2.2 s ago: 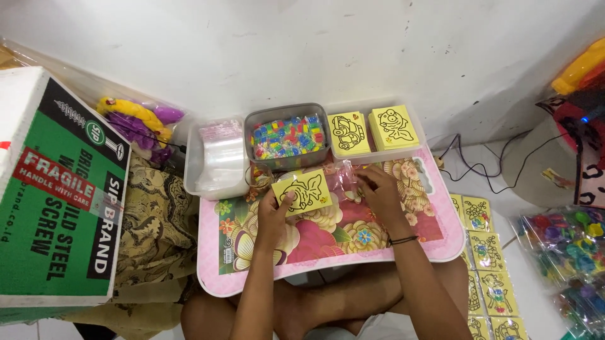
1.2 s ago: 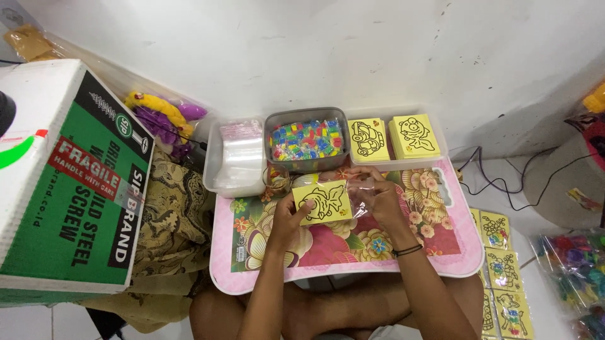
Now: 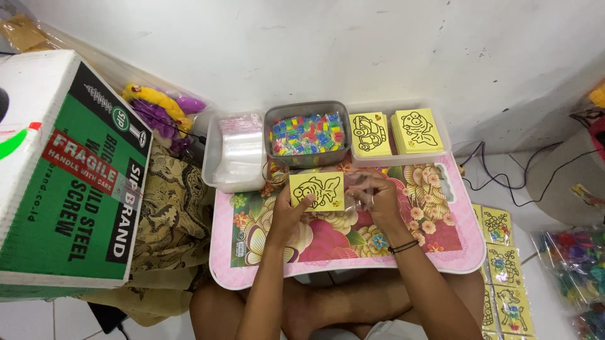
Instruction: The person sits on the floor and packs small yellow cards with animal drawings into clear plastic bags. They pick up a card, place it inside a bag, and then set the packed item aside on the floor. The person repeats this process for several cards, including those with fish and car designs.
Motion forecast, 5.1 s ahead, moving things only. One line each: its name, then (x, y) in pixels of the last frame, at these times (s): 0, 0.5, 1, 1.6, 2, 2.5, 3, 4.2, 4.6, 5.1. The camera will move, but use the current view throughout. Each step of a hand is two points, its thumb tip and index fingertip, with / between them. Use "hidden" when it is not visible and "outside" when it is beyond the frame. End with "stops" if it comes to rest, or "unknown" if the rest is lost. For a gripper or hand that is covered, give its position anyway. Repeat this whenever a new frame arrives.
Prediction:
right hand: (344, 194)/(349, 189) (362, 179)/(368, 193) (365, 174)/(381, 189) (363, 224)/(367, 240) (360, 250)/(376, 267) (355, 258)/(380, 270) (345, 259)/(377, 270) (351, 252)/(386, 273) (345, 249)/(372, 262) (359, 249)/(378, 264)

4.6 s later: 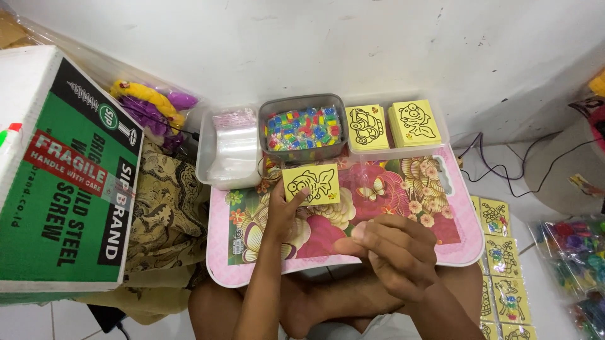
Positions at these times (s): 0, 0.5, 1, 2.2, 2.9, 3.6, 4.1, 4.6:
right hand: (342, 244)/(369, 257) (356, 244)/(376, 259) (351, 256)/(381, 268) (398, 156)/(387, 166) (340, 186)/(335, 181) (347, 183)/(333, 186) (369, 167)/(371, 181) (360, 158)/(371, 188)

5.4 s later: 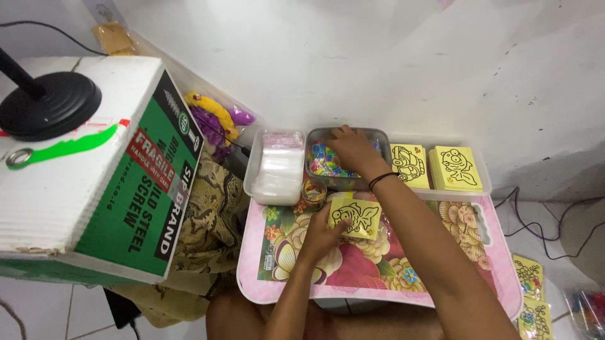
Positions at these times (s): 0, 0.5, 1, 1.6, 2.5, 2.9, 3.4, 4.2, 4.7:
yellow fish card in clear plastic bag: (354, 218) (354, 217) (352, 217) (353, 220) (359, 224) (359, 223) (360, 226) (364, 231) (358, 212)
small packet of colorful pieces: hidden (346, 157) (418, 194) (377, 221) (358, 217) (358, 216) (352, 213) (354, 220) (343, 206)
left hand: (348, 223)/(348, 209) (350, 223)/(349, 211) (351, 220)/(342, 209) (347, 221)/(343, 212) (355, 225)/(351, 218) (354, 224)/(351, 216) (353, 223)/(351, 225) (356, 225)/(354, 236) (344, 212)/(347, 222)
right hand: (336, 159)/(328, 146) (347, 161)/(345, 165) (426, 188)/(420, 183) (389, 221)/(391, 197) (364, 221)/(372, 219) (375, 224)/(378, 225) (370, 221)/(379, 226) (367, 223)/(373, 221) (405, 221)/(399, 224)

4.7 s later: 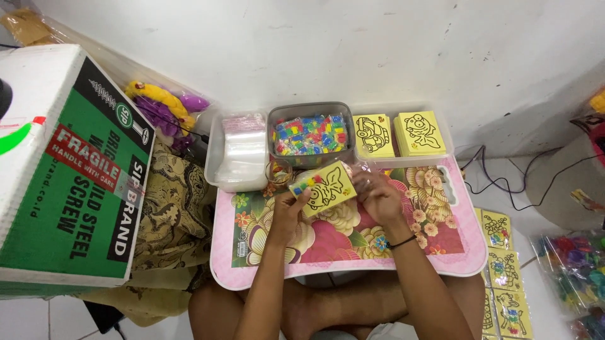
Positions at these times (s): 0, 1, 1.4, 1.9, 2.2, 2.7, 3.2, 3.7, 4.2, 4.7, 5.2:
yellow fish card in clear plastic bag: (323, 188) (324, 199) (317, 197) (319, 196) (317, 197) (316, 195) (327, 192) (325, 194) (333, 203) stops
small packet of colorful pieces: (308, 184) (324, 202) (319, 200) (321, 199) (321, 202) (318, 199) (326, 205) (325, 204) (333, 216) stops
left hand: (308, 190)/(313, 199) (322, 211)/(309, 180) (329, 208)/(308, 178) (331, 205)/(309, 176) (332, 202)/(309, 176) (331, 201)/(308, 175) (316, 196)/(315, 183) (314, 197)/(313, 185) (316, 198)/(312, 180) (318, 197)/(313, 178) (310, 193)/(314, 189)
right hand: (371, 191)/(365, 195) (341, 197)/(342, 196) (336, 207)/(332, 199) (333, 207)/(331, 202) (332, 213)/(330, 201) (331, 209)/(330, 197) (345, 191)/(344, 186) (348, 187)/(348, 168) (349, 192)/(354, 161) (349, 195)/(349, 169) (349, 191)/(346, 177)

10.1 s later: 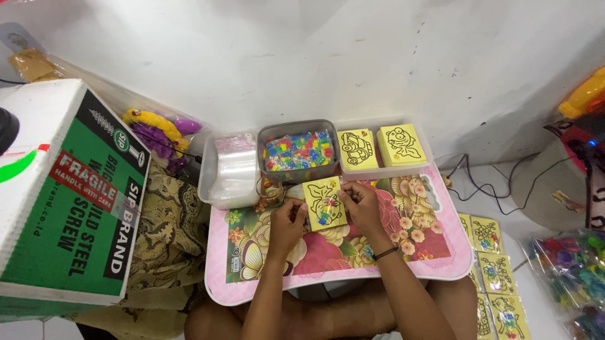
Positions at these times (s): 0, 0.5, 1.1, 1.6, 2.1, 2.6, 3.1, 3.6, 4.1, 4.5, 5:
yellow fish card in clear plastic bag: (324, 203) (355, 203) (553, 313) (501, 315) (472, 308) (472, 319) stops
small packet of colorful pieces: (325, 214) (356, 215) (542, 323) (492, 323) (468, 324) stops
left hand: (303, 204)/(308, 210) (304, 206)/(308, 203) (310, 219)/(310, 215) (306, 219)/(307, 217) (299, 220)/(299, 218) (289, 218)/(286, 216) (292, 218)/(293, 216) stops
right hand: (340, 192)/(339, 193) (370, 192)/(370, 195) (584, 326)/(579, 320) (518, 320)/(516, 316) (476, 273)/(479, 274) (462, 271)/(471, 267) (452, 281)/(461, 258) (450, 279)/(456, 258) (458, 274)/(467, 260) (463, 274)/(468, 260) (459, 278)/(466, 260)

